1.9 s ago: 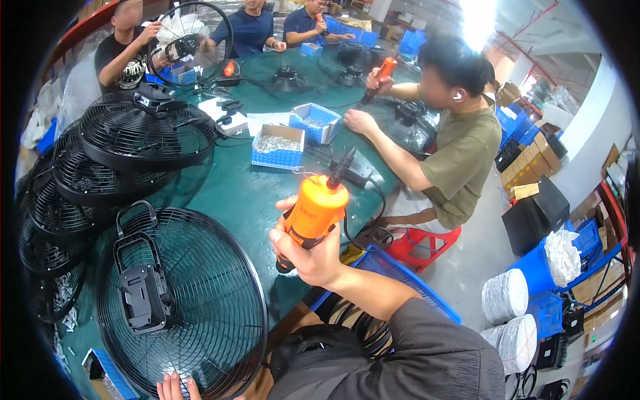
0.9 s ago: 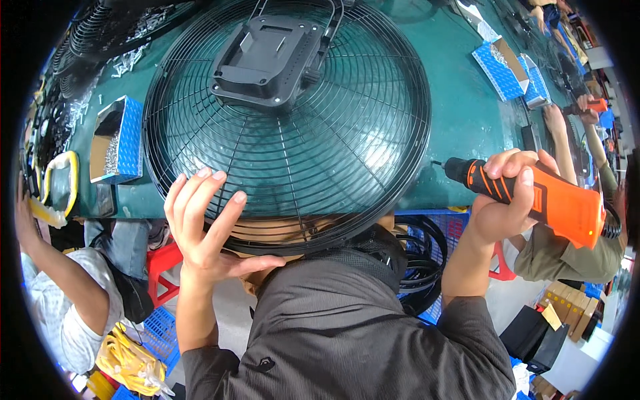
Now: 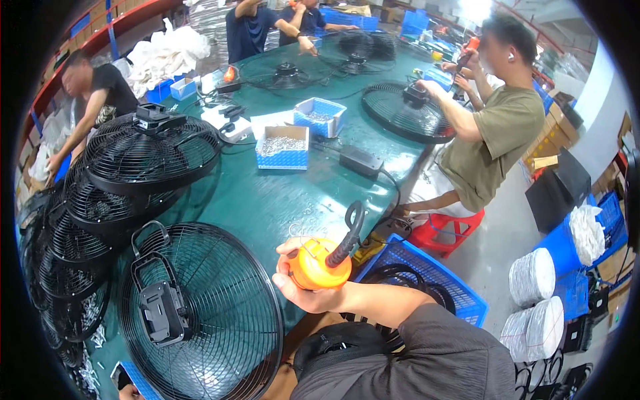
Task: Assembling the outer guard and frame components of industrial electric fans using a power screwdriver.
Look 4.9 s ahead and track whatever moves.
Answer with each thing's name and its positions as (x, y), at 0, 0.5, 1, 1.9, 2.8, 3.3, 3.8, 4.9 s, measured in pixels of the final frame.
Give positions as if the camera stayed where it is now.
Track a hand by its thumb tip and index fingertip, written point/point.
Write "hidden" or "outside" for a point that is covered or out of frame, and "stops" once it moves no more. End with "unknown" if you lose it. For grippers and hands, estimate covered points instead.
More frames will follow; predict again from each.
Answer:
orange and black power screwdriver: (317, 265) (313, 240) (333, 234) outside (292, 386) (259, 392) outside (294, 271)
round black fan guard with motor housing and handle: (200, 315) (200, 315) (200, 315) (200, 315) (200, 315) (200, 315) (218, 334) (202, 327)
small silver screw: hidden hidden hidden (288, 393) (262, 375) (237, 384) (235, 388) hidden
left hand: (137, 399)/(137, 390) (135, 399)/(134, 388) outside (277, 392)/(293, 389) (288, 378)/(295, 359) (294, 380)/(302, 368) (286, 385)/(278, 374) outside/(175, 383)
right hand: (276, 277)/(281, 261) (276, 260)/(285, 232) (296, 255)/(299, 223) outside/(301, 394) outside/(292, 386) outside/(250, 393) outside (286, 282)/(279, 269)

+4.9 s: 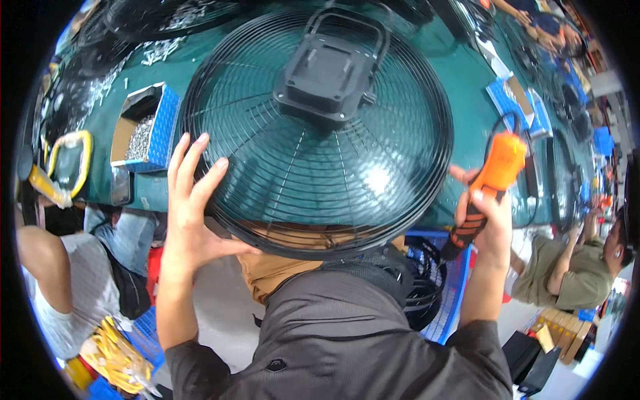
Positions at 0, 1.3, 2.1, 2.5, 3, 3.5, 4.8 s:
orange and black power screwdriver: (487, 192) (535, 215) (527, 186) (543, 200) (501, 293) (492, 296) (467, 303)
round black fan guard with motor housing and handle: (317, 132) (336, 126) stops
small silver screw: hidden hidden hidden (247, 168) (353, 277) (356, 281) (365, 252)
left hand: (260, 243)/(232, 160) (146, 132)/(148, 128) (145, 134)/(143, 129) (204, 197)/(206, 186) (348, 283)/(354, 272) (352, 287)/(359, 277) (357, 261)/(376, 254)
right hand: (476, 192)/(469, 174) (517, 200)/(536, 176) (514, 175)/(526, 153) (543, 185)/(549, 165) (562, 310)/(575, 250) (542, 320)/(560, 264) (474, 352)/(514, 307)

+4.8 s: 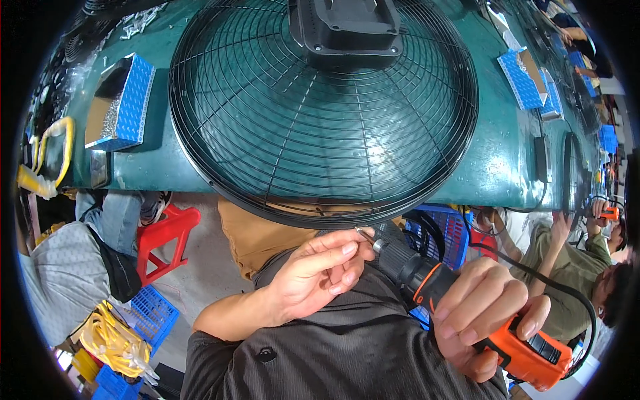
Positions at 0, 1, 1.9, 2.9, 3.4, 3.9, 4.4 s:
orange and black power screwdriver: (474, 310) (465, 300) (516, 241) (552, 187) (548, 192) (554, 181) (541, 270)
round black fan guard with motor housing and handle: (323, 98) (315, 107) (298, 102) (319, 86) stops
left hand: (346, 242)/(369, 233) (339, 238)/(326, 216) (284, 223)/(293, 202) (284, 250)/(289, 228) (120, 121)/(127, 106) (113, 116)/(113, 107) (310, 257)/(312, 251)
right hand: (475, 370)/(529, 322) (466, 372)/(536, 297) (568, 285)/(582, 200) (564, 169)/(561, 145) (547, 175)/(554, 155) (544, 156)/(557, 140) (590, 295)/(608, 243)

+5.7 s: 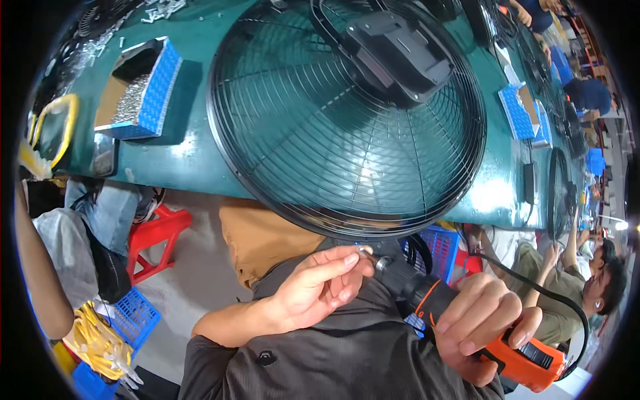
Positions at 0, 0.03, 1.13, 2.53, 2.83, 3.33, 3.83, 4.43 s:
orange and black power screwdriver: (472, 321) (472, 320) (481, 283) (531, 242) (498, 221) (509, 149) (540, 209) (541, 205)
round black fan guard with motor housing and handle: (347, 115) (347, 115) (347, 115) (347, 115) (358, 105) (352, 104) (344, 106) (344, 106)
left hand: (347, 254)/(368, 253) (349, 255)/(371, 252) (344, 275)/(373, 247) (260, 223)/(259, 203) (207, 89)/(207, 62) (277, 192)/(223, 143) (132, 93)/(134, 81) (126, 91)/(126, 91)
right hand: (482, 374)/(522, 332) (478, 374)/(519, 332) (501, 331)/(538, 271) (556, 247)/(561, 198) (489, 214)/(488, 200) (509, 127)/(493, 124) (544, 192)/(552, 173) (522, 184)/(535, 172)

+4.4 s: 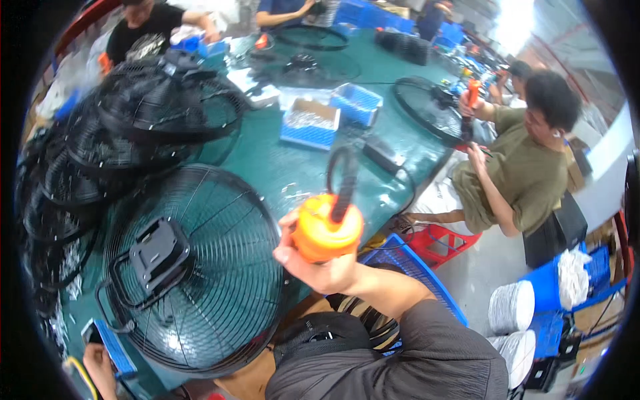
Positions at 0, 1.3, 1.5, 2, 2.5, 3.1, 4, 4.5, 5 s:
orange and black power screwdriver: (325, 232) (281, 375) (277, 374) (265, 380) (233, 379) (215, 392) (242, 364) (320, 253) (340, 208)
round black fan guard with motor housing and handle: (195, 270) (195, 270) (195, 270) (195, 270) (195, 270) (210, 289) (200, 282) (204, 283) (186, 287)
small silver screw: hidden (294, 370) (297, 367) (257, 359) (252, 360) (248, 360) (251, 358) hidden hidden
left hand: (101, 351)/(101, 352) (259, 388)/(253, 382) (258, 386)/(251, 381) (249, 366)/(207, 361) (254, 365)/(210, 354) (235, 373)/(211, 372) (226, 370)/(229, 358) (268, 365)/(278, 356) (211, 388)/(205, 376)
right hand: (280, 252)/(285, 226) (310, 395)/(279, 348) (302, 397)/(277, 353) outside/(270, 376) outside/(224, 371) outside/(200, 388) (266, 390)/(227, 385) (305, 263)/(303, 236) (322, 193)/(316, 174)

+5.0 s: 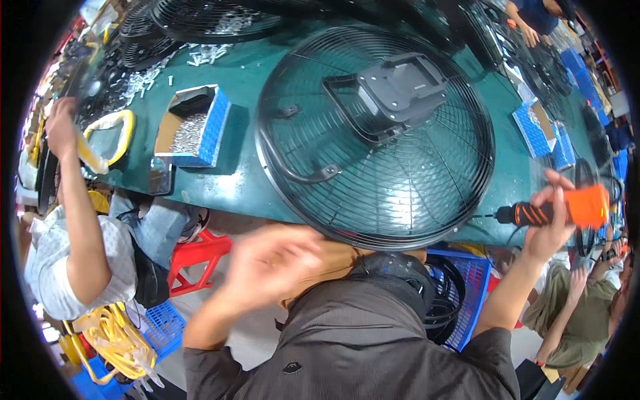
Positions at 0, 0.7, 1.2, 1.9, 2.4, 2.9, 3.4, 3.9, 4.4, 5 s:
orange and black power screwdriver: (553, 210) (545, 209) (563, 242) (489, 304) (481, 298) (475, 298) (482, 284) (434, 282) (375, 264) (397, 278)
small silver screw: hidden hidden hidden (365, 278) (366, 268) (368, 275) (361, 279) (340, 234) (315, 224) (324, 233)
left hand: (305, 250)/(311, 234) (199, 136)/(200, 133) (235, 210)/(233, 201) (353, 272)/(361, 274) (356, 267)/(362, 277) (357, 267)/(362, 279) (355, 285)/(353, 271) (349, 251)/(310, 203) (339, 253)/(335, 245) (346, 249)/(337, 252)
right hand: (556, 189)/(556, 173) (531, 192)/(544, 176) (568, 230)/(574, 206) (526, 344)/(551, 285) (523, 337)/(544, 283) (508, 340)/(537, 286) (533, 308)/(546, 252) (432, 338)/(472, 288) (374, 327)/(389, 264) (389, 347)/(383, 317)

